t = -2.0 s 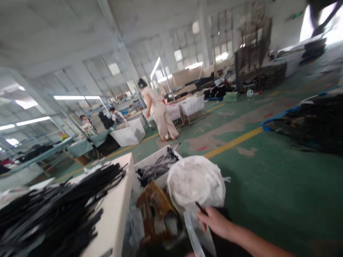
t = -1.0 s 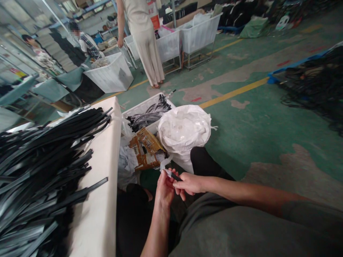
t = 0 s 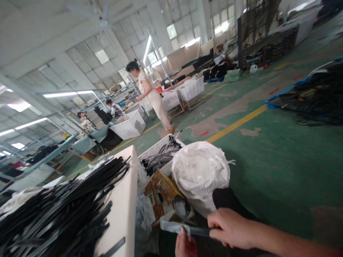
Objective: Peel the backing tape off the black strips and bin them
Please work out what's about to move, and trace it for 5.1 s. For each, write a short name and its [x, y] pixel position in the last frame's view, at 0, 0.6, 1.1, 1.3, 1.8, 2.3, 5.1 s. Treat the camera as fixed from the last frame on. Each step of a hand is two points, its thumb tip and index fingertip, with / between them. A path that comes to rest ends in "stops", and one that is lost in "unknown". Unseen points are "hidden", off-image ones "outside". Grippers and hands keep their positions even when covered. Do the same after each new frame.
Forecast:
black strip: [203, 232] [249, 217] [204, 218] [200, 221] [198, 220] [198, 218] hidden
clear plastic sleeve: [174, 227] [181, 225] [185, 225] [187, 226] [186, 225] [186, 220] hidden
left hand: [182, 226]/[182, 230] [188, 226]/[189, 229] [188, 225]/[190, 230] [189, 227]/[190, 229] [188, 224]/[189, 227] [192, 224]/[193, 224] unknown
right hand: [214, 232]/[216, 239] [206, 220]/[196, 213] [203, 216]/[193, 211] [199, 219]/[190, 212] [199, 215]/[192, 211] [194, 224]/[194, 219] unknown

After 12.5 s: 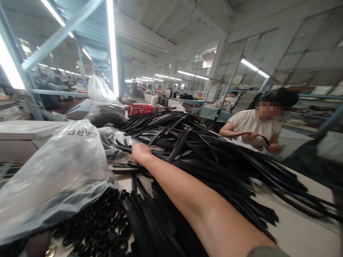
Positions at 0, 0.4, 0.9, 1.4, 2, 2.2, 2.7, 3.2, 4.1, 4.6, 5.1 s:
bunch of black strips: [171, 157] [220, 108] hidden hidden hidden hidden hidden hidden hidden hidden hidden
right hand: [132, 155]/[132, 153] [203, 52]/[203, 57] unknown

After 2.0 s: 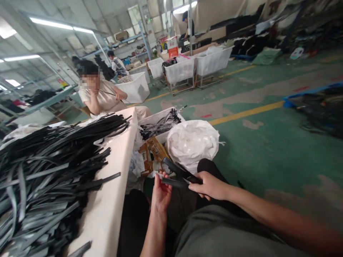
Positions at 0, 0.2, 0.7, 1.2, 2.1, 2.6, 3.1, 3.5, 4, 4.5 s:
clear plastic sleeve: [158, 176] [158, 174] [158, 173] [161, 173] [163, 173] [165, 173] [163, 172] [164, 174] [168, 172] [164, 171]
bunch of black strips: [196, 181] [193, 177] [189, 177] [189, 181] [191, 176] [190, 179] [191, 179] [189, 181] [190, 176] [197, 177]
left hand: [157, 175]/[160, 172] [158, 175]/[161, 173] [159, 173]/[163, 170] [162, 173]/[164, 173] [161, 174]/[163, 172] [163, 173]/[164, 172] [163, 173]/[165, 172] [169, 176]/[170, 175] [176, 176]/[176, 177] [173, 177]/[173, 179]
right hand: [189, 186]/[195, 190] [187, 182]/[192, 186] [188, 180]/[189, 183] [188, 184]/[190, 187] [189, 181]/[191, 184] [189, 184]/[192, 187] [190, 182]/[191, 185] [187, 183]/[189, 187] [188, 179]/[190, 183] [194, 180]/[197, 185]

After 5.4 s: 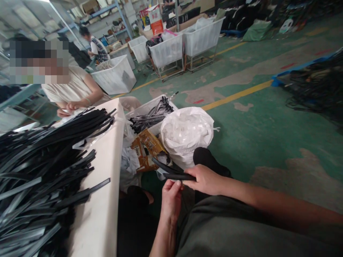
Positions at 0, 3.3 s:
clear plastic sleeve: [170, 178] [156, 103]
bunch of black strips: [188, 177] [205, 126]
left hand: [176, 181]/[176, 182] [133, 112]/[131, 108]
right hand: [186, 183]/[188, 185] [185, 96]/[187, 99]

